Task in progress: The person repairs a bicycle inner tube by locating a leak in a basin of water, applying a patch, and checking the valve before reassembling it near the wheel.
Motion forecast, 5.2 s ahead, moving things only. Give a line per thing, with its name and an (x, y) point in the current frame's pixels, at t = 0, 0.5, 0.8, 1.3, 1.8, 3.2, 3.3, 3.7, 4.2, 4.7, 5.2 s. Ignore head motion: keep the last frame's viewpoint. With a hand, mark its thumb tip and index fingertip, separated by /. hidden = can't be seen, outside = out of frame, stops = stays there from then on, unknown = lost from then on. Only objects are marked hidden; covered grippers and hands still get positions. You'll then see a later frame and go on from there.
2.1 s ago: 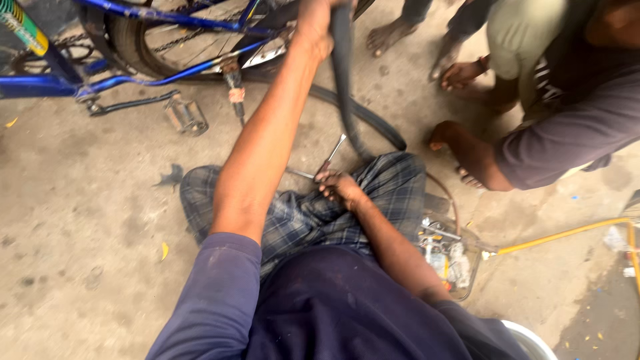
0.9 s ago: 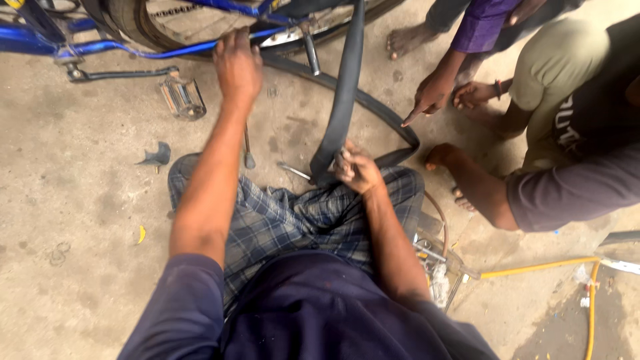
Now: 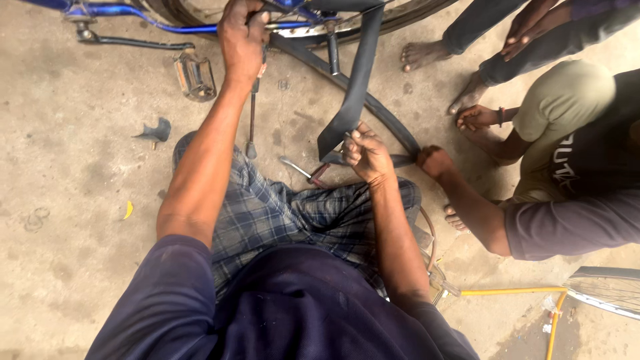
black rubber bicycle inner tube: (354, 100) (350, 102) (355, 109) (351, 113) (361, 114) (316, 138) (313, 139) (307, 151) (314, 168) (311, 187) (305, 181)
small metal valve pin: (348, 135) (341, 137) (345, 138) (351, 141) (358, 144) (357, 187) (357, 187) (351, 192) hidden hidden hidden
left hand: (260, 13)/(259, 11) (265, 1)/(274, 25) (236, 3)/(244, 11) (226, 18)/(221, 12) (242, 22)/(240, 25) (284, 112)/(290, 111) (282, 115)/(288, 114) (278, 126)/(284, 126) (294, 147)/(298, 147) (315, 176)/(316, 170) (287, 149)/(289, 151)
right hand: (354, 134)/(349, 125) (345, 137)/(345, 131) (360, 130)/(361, 131) (355, 143)/(357, 139) (364, 144)/(364, 142) (361, 195)/(358, 183) (359, 195)/(357, 182) (354, 194)/(352, 186) (334, 190)/(333, 187) (344, 178)/(337, 180) (356, 177)/(334, 178)

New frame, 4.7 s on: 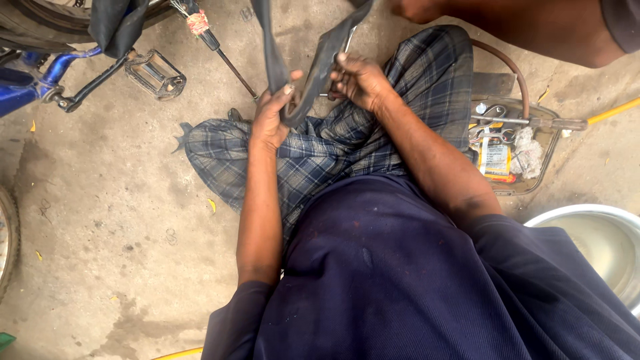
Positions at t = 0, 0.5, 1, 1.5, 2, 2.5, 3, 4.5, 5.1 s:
black rubber bicycle inner tube: (305, 95) (299, 91) (303, 84) (295, 92) (292, 4) (217, 3) (272, 27) outside (305, 33)
left hand: (289, 88)/(296, 74) (254, 76)/(263, 73) (250, 75)/(254, 74) (272, 25)/(249, 9) outside (232, 37)/(231, 31) (270, 43)/(261, 14) (273, 117)/(262, 69) (320, 69)/(265, 30)
right hand: (339, 55)/(334, 62) (349, 43)/(331, 62) (374, 34)/(342, 58) (317, 105)/(327, 110) (336, 39)/(325, 71) (323, 74)/(319, 75) (299, 76)/(282, 62) (374, 58)/(380, 26) (310, 116)/(310, 111)

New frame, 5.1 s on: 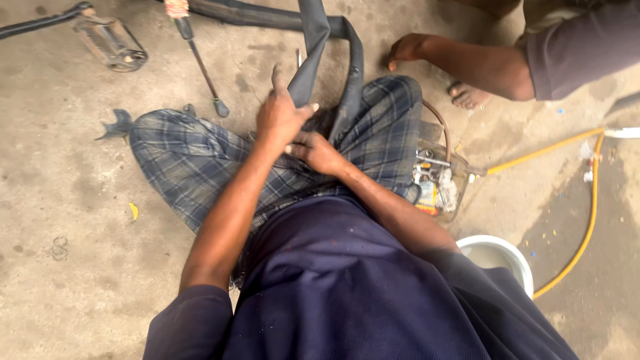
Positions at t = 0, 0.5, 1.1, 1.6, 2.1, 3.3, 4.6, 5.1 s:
black rubber bicycle inner tube: (305, 80) (294, 78) (310, 58) (309, 61) (312, 59) (310, 62) (301, 93) (299, 89)
left hand: (314, 111)/(273, 66) (291, 112)/(293, 96) (295, 108)/(305, 94) (296, 107)/(305, 92) (299, 111)/(309, 96) (297, 110)/(308, 94) (306, 120)/(307, 106) (302, 119)/(302, 106)
right hand: (289, 150)/(286, 147) (310, 130)/(308, 124) (317, 116)/(310, 112) (312, 117)/(306, 111) (311, 115)/(306, 110) (323, 109)/(320, 109) (312, 115)/(312, 122) (312, 114)/(309, 126)

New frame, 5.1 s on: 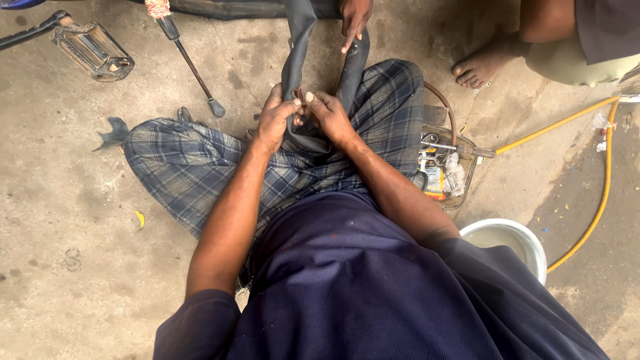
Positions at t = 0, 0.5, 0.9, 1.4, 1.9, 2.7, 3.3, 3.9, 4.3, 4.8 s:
black rubber bicycle inner tube: (293, 68) (292, 73) (294, 74) (296, 68) (294, 63) (303, 72) (321, 86) (319, 103) (306, 88) (264, 80)
yellow air hose with brass nozzle: (610, 101) (610, 101) (610, 101) (610, 101) (610, 101) (610, 101) (610, 101) (610, 101) (610, 101) (568, 147)
left hand: (297, 101)/(297, 87) (297, 103)/(297, 89) (299, 104)/(299, 91) (302, 107)/(299, 92) (300, 105)/(291, 91) (306, 116)/(294, 102) (319, 118)/(315, 118) (315, 131)/(318, 143) (306, 111)/(311, 117) (256, 74)/(274, 84)
right hand: (308, 95)/(306, 108) (310, 97)/(306, 110) (308, 100)/(309, 112) (308, 102)/(308, 109) (386, 52)/(383, 48) (424, 76)/(422, 74) (501, 140)/(503, 138) (500, 195)/(498, 177) (484, 181)/(481, 172) (435, 173)/(437, 154)

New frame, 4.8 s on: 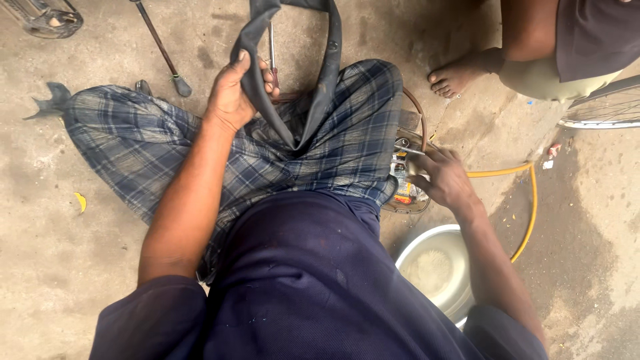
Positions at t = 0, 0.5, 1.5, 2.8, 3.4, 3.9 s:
black rubber bicycle inner tube: (250, 60) (191, 62) (219, 37) (261, 35) (258, 15) (538, 32)
yellow air hose with brass nozzle: (525, 168) (442, 154) (449, 145) (464, 154) (475, 168) (466, 175)
left hand: (241, 52)/(259, 67) (242, 51)/(258, 62) (265, 57)/(272, 69) (273, 71)/(272, 75) (268, 74)/(268, 74) (267, 41)/(283, 19)
right hand: (409, 180)/(413, 162) (277, 71)/(283, 58) (280, 74)/(283, 59) (278, 81)/(282, 69) (301, 67)/(308, 44) (252, 140)/(246, 111)

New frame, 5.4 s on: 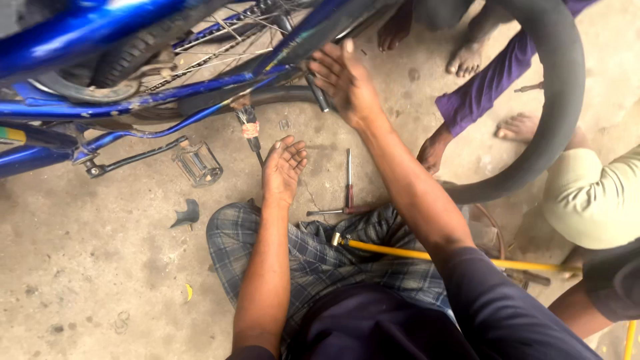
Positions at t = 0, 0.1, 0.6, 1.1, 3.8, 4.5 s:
black rubber bicycle inner tube: (535, 160) (535, 160) (535, 160) (535, 160) (535, 160) (479, 110)
left hand: (278, 144)/(291, 139) (278, 145)/(291, 139) (272, 146)/(287, 136) (271, 152)/(286, 142) (303, 166)/(293, 153) (352, 140)/(346, 109)
right hand: (357, 48)/(327, 48) (359, 41)/(319, 44) (329, 41)/(325, 36) (346, 47)/(328, 53) (530, 138)/(526, 127) (406, 195)/(410, 190)

